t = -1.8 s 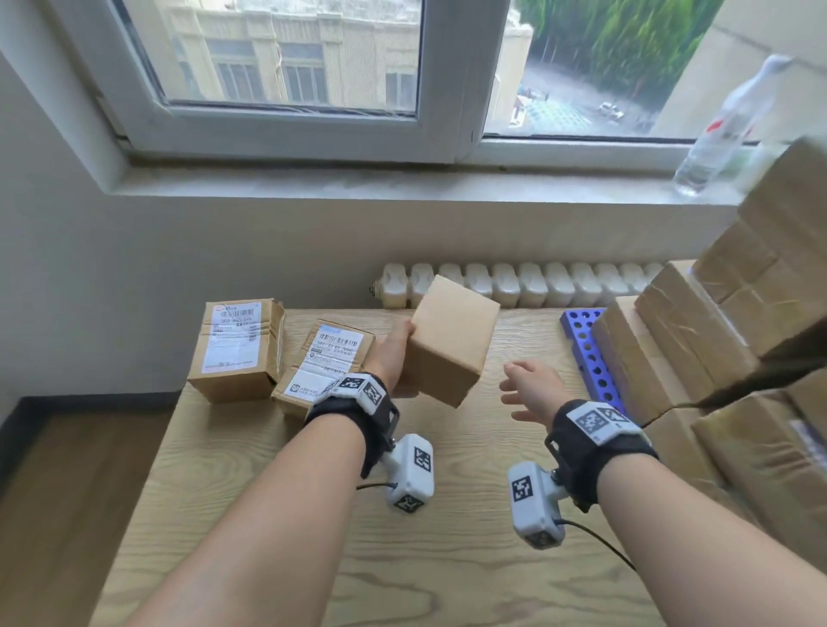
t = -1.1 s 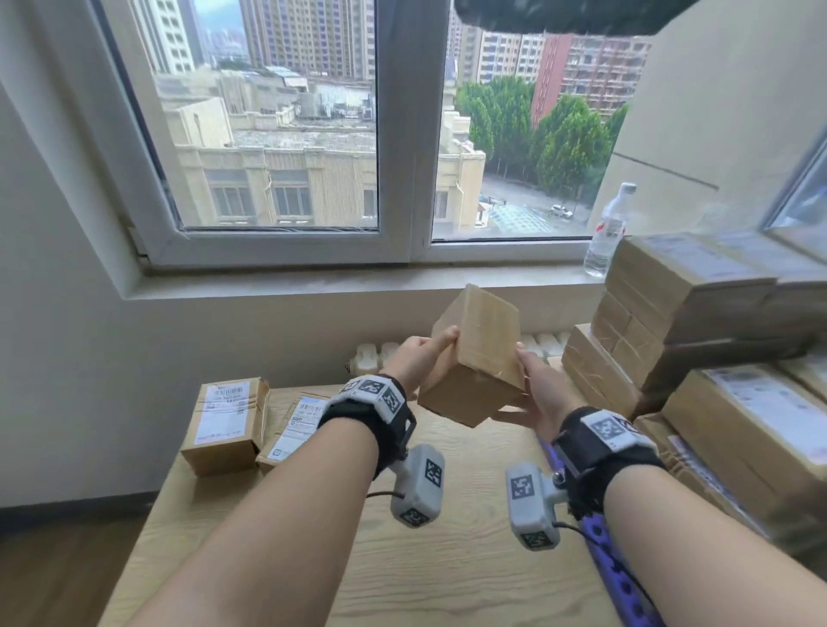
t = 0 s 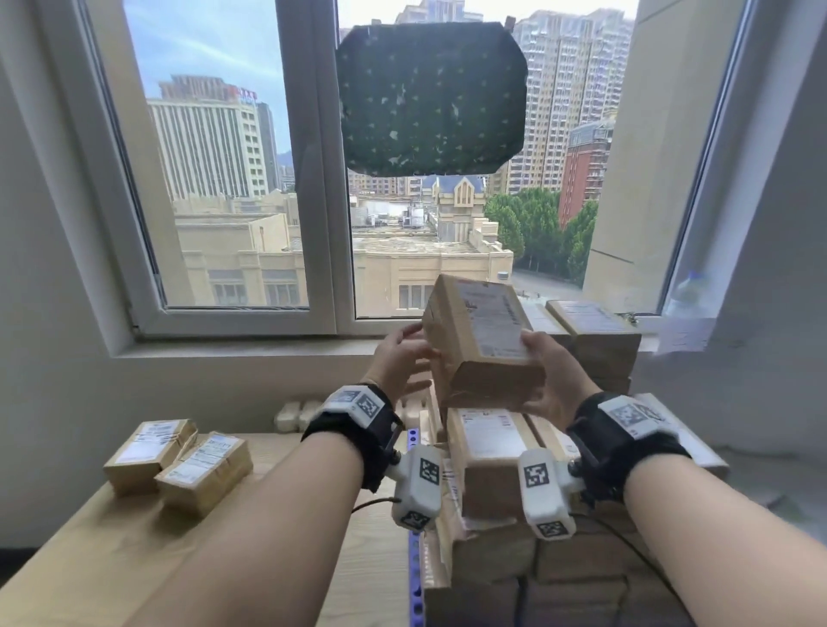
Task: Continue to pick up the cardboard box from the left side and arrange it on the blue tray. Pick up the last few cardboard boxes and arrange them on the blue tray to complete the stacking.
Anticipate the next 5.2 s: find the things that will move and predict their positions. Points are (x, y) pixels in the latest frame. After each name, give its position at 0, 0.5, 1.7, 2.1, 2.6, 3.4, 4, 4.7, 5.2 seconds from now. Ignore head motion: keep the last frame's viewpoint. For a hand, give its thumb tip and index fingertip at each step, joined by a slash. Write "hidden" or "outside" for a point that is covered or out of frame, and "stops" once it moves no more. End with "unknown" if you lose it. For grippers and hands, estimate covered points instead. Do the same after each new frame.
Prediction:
cardboard box with pale label: (481, 340) (495, 396) stops
taped cardboard box with barcode label: (204, 471) (204, 471) (204, 471) (204, 471) (204, 471) (204, 471) (210, 463) (227, 510) (229, 543)
left hand: (437, 349)/(433, 331) (477, 369)/(468, 393) (358, 377)/(362, 393) (265, 407)/(276, 410) (136, 437)/(145, 439) (143, 455)/(151, 454) (194, 463)/(200, 457) (212, 505)/(201, 516) (216, 521)/(207, 538)
right hand: (518, 337)/(505, 351) (525, 371)/(520, 397) (415, 348)/(406, 345) (326, 374)/(318, 375) (218, 408)/(217, 412) (201, 452)/(199, 456) (216, 461)/(226, 464) (243, 488)/(244, 505) (250, 512)/(253, 533)

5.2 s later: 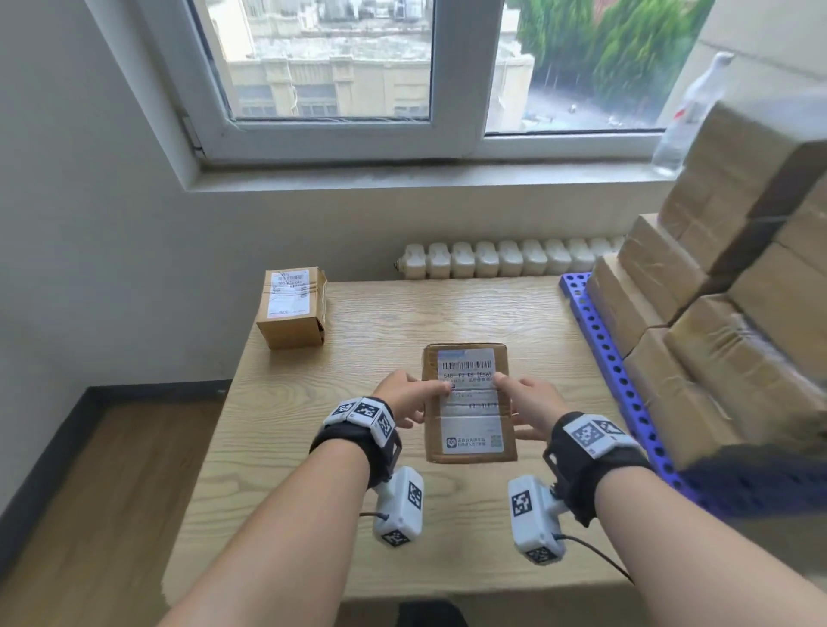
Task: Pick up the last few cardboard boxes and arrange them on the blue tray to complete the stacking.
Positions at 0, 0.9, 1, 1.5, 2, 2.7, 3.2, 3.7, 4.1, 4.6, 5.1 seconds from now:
taped cardboard box with barcode label: (469, 402) outside outside outside outside outside outside outside outside outside hidden
left hand: (452, 382)/(431, 396) outside/(814, 508) outside outside outside outside outside outside outside (600, 413)/(610, 411) (373, 420)/(380, 416)
right hand: (493, 373)/(493, 392) outside outside outside outside outside outside outside outside (712, 378)/(685, 379) (463, 382)/(448, 372)

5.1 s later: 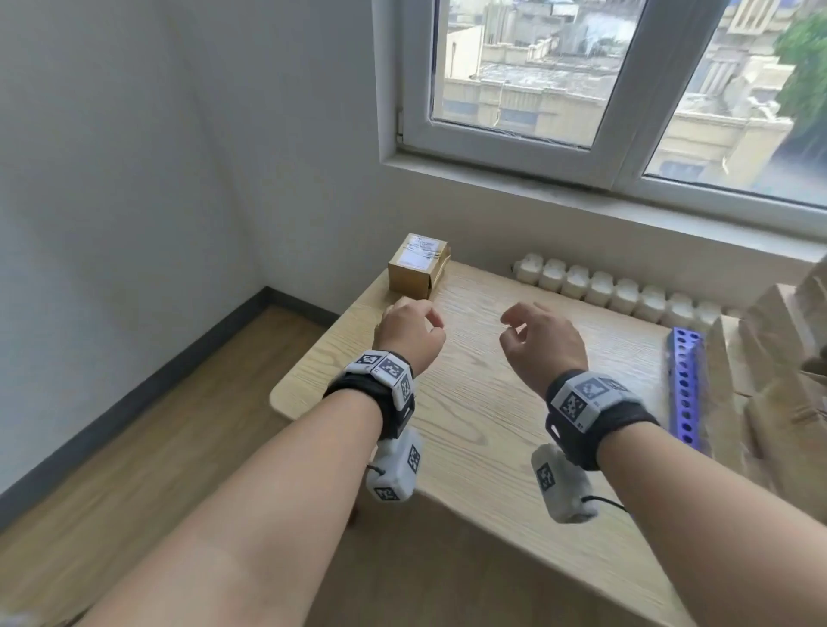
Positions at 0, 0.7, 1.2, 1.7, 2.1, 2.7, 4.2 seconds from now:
cardboard box with wrinkled label: (419, 265) (419, 265) (419, 265) (421, 262) (425, 289) (443, 341) outside
left hand: (434, 327)/(439, 328) (398, 260)/(403, 261) (397, 266)/(388, 250) (405, 267)/(400, 257) (414, 276)/(408, 288) (425, 332)/(426, 336) outside
right hand: (506, 326)/(499, 318) (459, 265)/(456, 263) (437, 267)/(445, 274) (424, 272)/(441, 273) (436, 283)/(449, 289) (456, 333)/(461, 343) outside

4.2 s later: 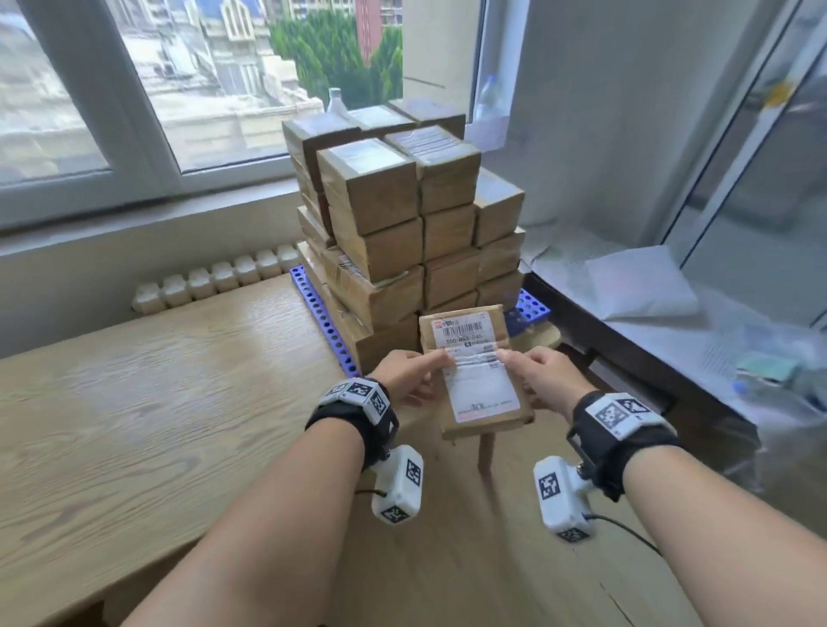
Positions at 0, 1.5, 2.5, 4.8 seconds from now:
cardboard box with wrinkled label: (474, 370) (494, 149) (494, 160) (494, 160)
left hand: (455, 361)/(444, 375) (429, 130)/(418, 138) (321, 217)/(326, 237) (410, 305)/(421, 307)
right hand: (496, 348)/(509, 367) (497, 128)/(498, 154) (497, 156)/(478, 176) (502, 233)/(495, 235)

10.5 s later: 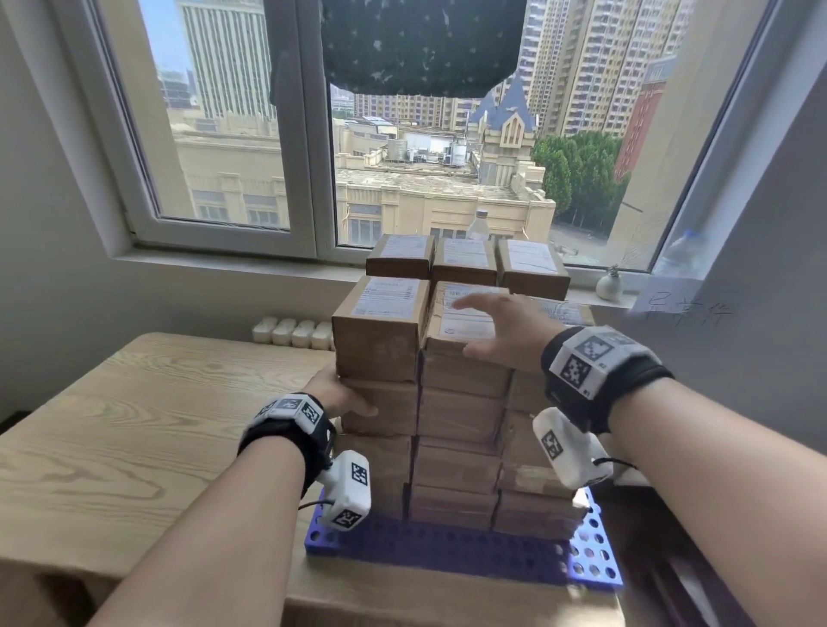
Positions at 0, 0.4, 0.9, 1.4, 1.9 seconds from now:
left hand: (379, 420)/(369, 382) (359, 397)/(339, 392) (509, 444)/(515, 447) (497, 443)/(507, 441) (407, 371)/(427, 377)
right hand: (464, 347)/(452, 300) (510, 351)/(506, 353) (565, 461)/(546, 462) (558, 451)/(537, 450) (662, 352)/(657, 356)

